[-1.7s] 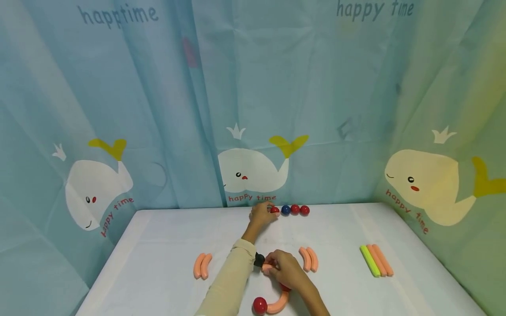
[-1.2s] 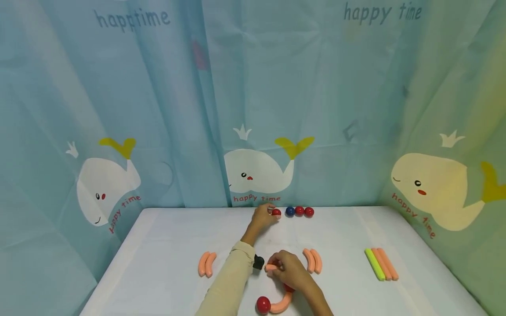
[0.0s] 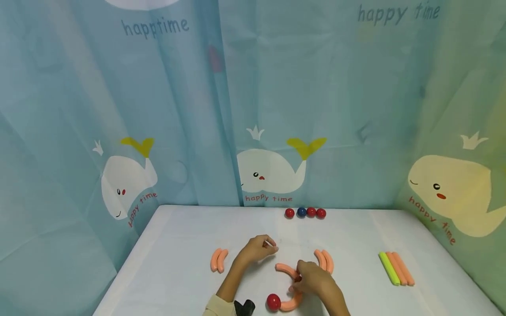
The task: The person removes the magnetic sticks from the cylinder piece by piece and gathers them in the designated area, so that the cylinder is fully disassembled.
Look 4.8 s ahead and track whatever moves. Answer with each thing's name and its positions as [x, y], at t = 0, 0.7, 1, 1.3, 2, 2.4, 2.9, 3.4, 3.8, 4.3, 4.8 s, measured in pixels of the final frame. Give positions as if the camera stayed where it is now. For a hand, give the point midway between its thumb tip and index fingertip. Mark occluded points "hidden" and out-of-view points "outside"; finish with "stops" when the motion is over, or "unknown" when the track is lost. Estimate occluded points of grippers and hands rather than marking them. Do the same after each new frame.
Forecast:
curved peach magnetic stick: [288, 269] [275, 264] [265, 263] [261, 264] [261, 265] [261, 266] [260, 266] [260, 267] [239, 252] [206, 252] [205, 252]
red magnetic ball: [295, 278] [290, 270] [280, 265] [277, 262] stops
red magnetic ball: [273, 302] [275, 302] [277, 301] [285, 297] stops
curved peach magnetic stick: [293, 303] [291, 294] [288, 287] stops
left hand: [286, 248] [279, 263] [278, 264] [274, 267] [273, 268] [274, 267] [273, 268] [273, 267] [253, 251] [217, 252] [215, 252]
right hand: [303, 283] [298, 275] [289, 269] [285, 264] stops

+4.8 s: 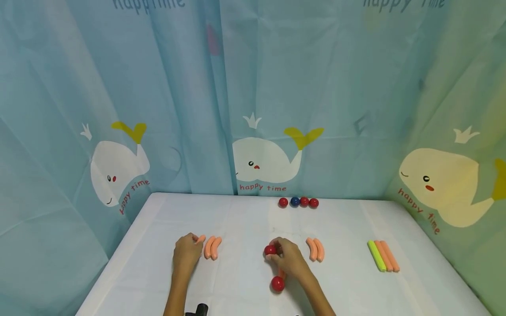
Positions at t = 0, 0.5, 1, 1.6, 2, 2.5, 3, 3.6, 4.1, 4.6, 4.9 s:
red magnetic ball: [270, 251] [270, 251] [270, 251] [270, 252] [267, 252] [262, 256] [261, 257] [260, 257] [260, 258] [256, 255] [256, 255]
curved peach magnetic stick: [282, 271] [282, 271] [282, 271] [282, 269] [281, 268] [278, 265] [274, 261] stops
left hand: [210, 241] [211, 241] [210, 239] [248, 240] [262, 252] [271, 255] [272, 257] [274, 258] [274, 259] [269, 255] [269, 255]
right hand: [278, 252] [278, 252] [278, 252] [284, 256] [286, 261] [280, 260] [280, 261] [279, 261] [278, 262] [280, 261] [282, 261]

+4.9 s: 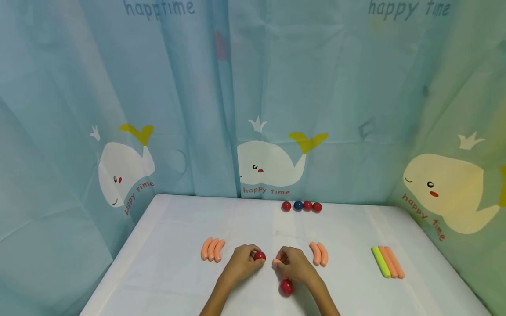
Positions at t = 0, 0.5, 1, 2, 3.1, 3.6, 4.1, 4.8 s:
red magnetic ball: [259, 257] [263, 237] [270, 212] [277, 205] stops
red magnetic ball: [286, 287] [285, 286] [283, 286] [283, 286] [281, 284] [279, 281] [278, 279] [269, 265]
left hand: [272, 258] [275, 238] [280, 212] [287, 205] [285, 205] [280, 220] [276, 242] [271, 253]
right hand: [285, 264] [286, 263] [286, 264] [285, 264] [286, 263] [287, 260] [287, 259] [290, 254]

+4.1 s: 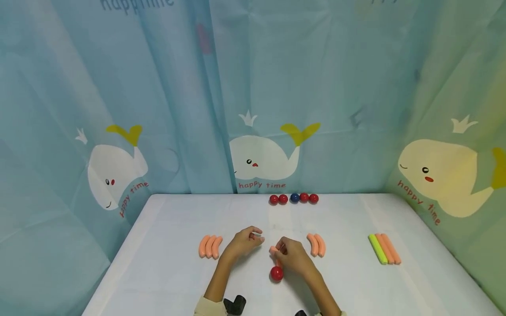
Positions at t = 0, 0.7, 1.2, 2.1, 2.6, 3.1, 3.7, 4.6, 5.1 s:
red magnetic ball: [276, 273] [267, 259] [263, 249] [262, 246] [262, 246] [260, 246] [260, 245] [262, 206] [263, 199]
left hand: [273, 237] [268, 248] [270, 245] [277, 247] [276, 246] [272, 245] [273, 245] [273, 205] [274, 198]
right hand: [284, 252] [287, 248] [289, 244] [281, 252] [281, 252] [284, 251] [284, 250] [292, 242] [298, 243]

